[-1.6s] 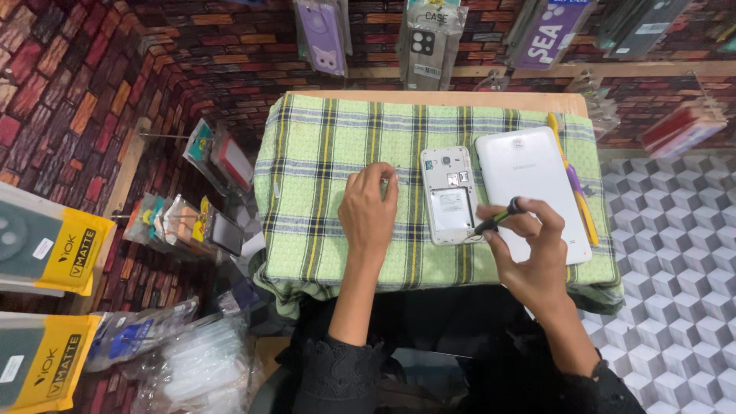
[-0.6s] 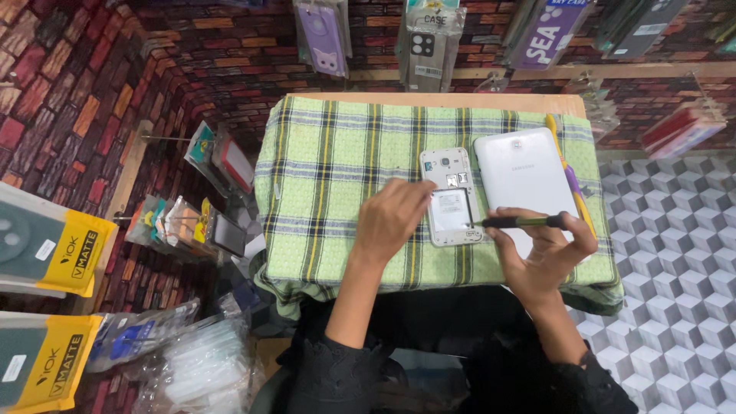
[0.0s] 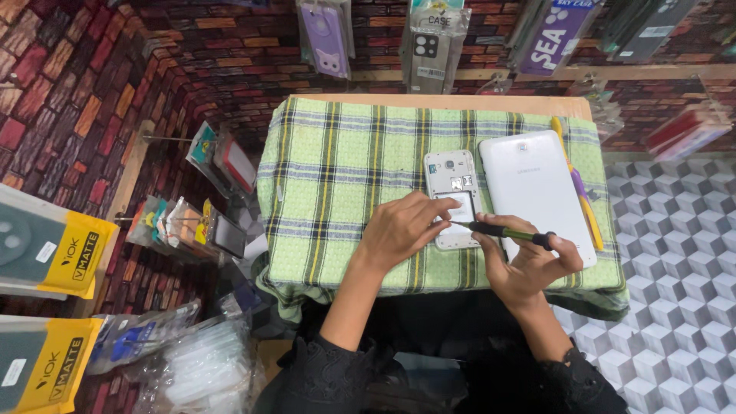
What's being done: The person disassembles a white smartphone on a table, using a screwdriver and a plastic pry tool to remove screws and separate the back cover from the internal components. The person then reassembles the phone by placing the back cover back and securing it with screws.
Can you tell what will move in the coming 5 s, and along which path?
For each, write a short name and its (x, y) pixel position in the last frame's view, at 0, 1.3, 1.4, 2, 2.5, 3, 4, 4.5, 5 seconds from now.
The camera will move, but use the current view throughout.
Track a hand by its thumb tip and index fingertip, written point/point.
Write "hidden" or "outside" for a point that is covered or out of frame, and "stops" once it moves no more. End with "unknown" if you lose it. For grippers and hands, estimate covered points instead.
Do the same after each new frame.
green and black screwdriver: (504, 232) (508, 231) (522, 232) (533, 237) (526, 237) (517, 218) (518, 215) (514, 218) (512, 217)
left hand: (449, 223)/(454, 202) (453, 224)/(448, 204) (447, 212)/(439, 198) (418, 192)/(419, 192) (415, 191)/(418, 193) (374, 173)/(377, 173) (394, 182)/(387, 179) (395, 173)/(388, 172) (396, 174)/(391, 174)
right hand: (477, 231)/(538, 233) (485, 231)/(541, 234) (499, 232)/(559, 233) (510, 237)/(570, 234) (507, 238)/(560, 234) (512, 222)/(547, 198) (510, 222)/(548, 193) (497, 224)/(542, 193) (502, 229)/(534, 206)

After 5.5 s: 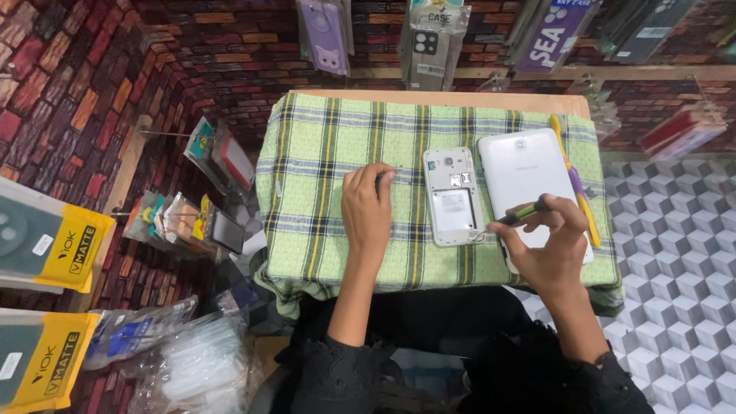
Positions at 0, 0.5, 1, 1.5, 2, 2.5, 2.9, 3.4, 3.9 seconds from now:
green and black screwdriver: (516, 215) (509, 213) (514, 214) (514, 221) (500, 210) (502, 215) stops
left hand: (392, 171)/(390, 172) (399, 173)/(391, 175) (417, 181)/(411, 179) (434, 198)/(426, 196) (445, 217)/(439, 213) (448, 217)/(442, 213) (448, 217)/(442, 213) stops
right hand: (499, 222)/(547, 194) (498, 227)/(532, 200) (497, 223)/(543, 194) (493, 226)/(548, 208) (471, 213)/(536, 201) (475, 216)/(541, 210) (478, 217)/(546, 211) (476, 218)/(541, 206) (478, 217)/(541, 208)

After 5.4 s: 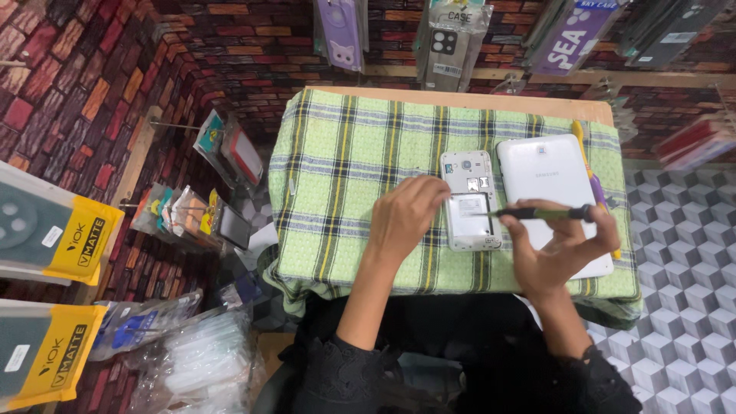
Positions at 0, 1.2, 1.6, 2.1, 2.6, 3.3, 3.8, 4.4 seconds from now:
green and black screwdriver: (535, 213) (503, 149) (500, 147) (492, 145) (494, 145) (494, 146) (515, 147) (511, 157)
left hand: (448, 192)/(443, 189) (406, 181)/(406, 167) (400, 186)/(411, 165) (405, 184)/(403, 177) (409, 183)/(401, 182) (416, 195)/(414, 185) (414, 189)/(409, 188) (421, 194)/(418, 186)
right hand: (506, 210)/(585, 204) (488, 157)/(533, 124) (491, 151)/(531, 120) (483, 155)/(521, 119) (476, 159)/(522, 121) (481, 157)/(522, 125) (485, 154)/(543, 129) (495, 168)/(550, 132)

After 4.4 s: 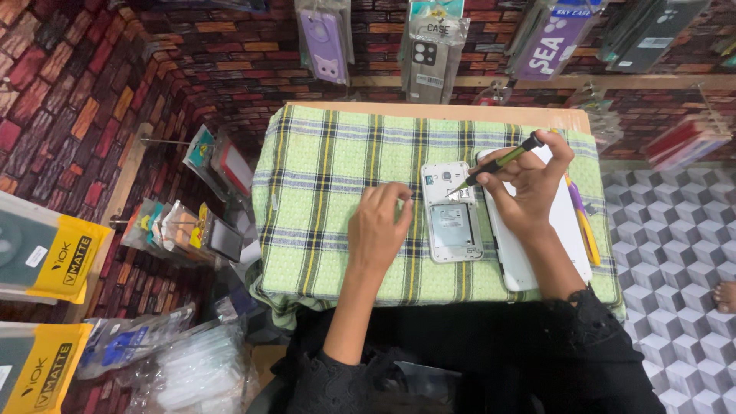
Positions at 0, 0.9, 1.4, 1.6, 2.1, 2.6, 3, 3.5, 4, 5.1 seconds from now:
green and black screwdriver: (497, 163) (490, 166) (494, 174) (486, 178) (486, 183) (484, 183) (494, 166) (491, 167) (489, 163) (488, 153)
left hand: (410, 202)/(407, 194) (389, 193)/(393, 183) (415, 201)/(418, 191) (418, 201)/(416, 190) (421, 199)/(413, 189) (424, 202)/(418, 189) (394, 189)/(393, 184) (388, 195)/(387, 191) (392, 198)/(392, 195) (382, 191)/(380, 186)
right hand: (482, 174)/(533, 137) (475, 175)/(526, 142) (475, 181)/(535, 155) (469, 185)/(525, 160) (468, 189)/(524, 163) (468, 189)/(523, 164) (479, 174)/(524, 151) (478, 172)/(516, 149) (483, 171)/(515, 146) (476, 167)/(513, 127)

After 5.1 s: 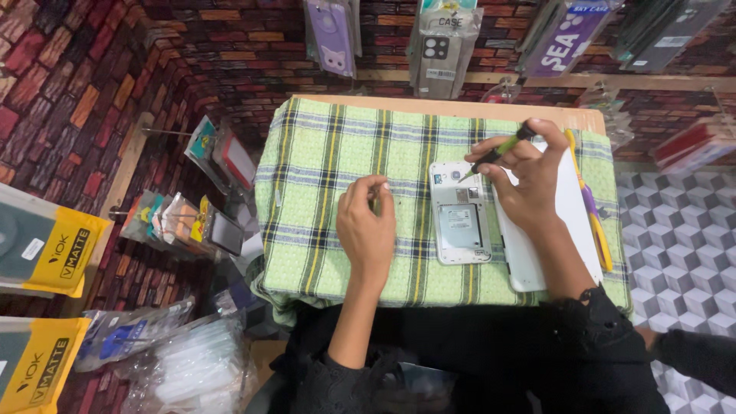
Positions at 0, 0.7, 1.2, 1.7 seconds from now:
left hand: (386, 188)/(385, 183) (416, 196)/(415, 193) (410, 195)/(409, 191) unknown
right hand: (483, 166)/(524, 126) (486, 168)/(551, 138) (483, 167)/(527, 137) (484, 168)/(523, 135)

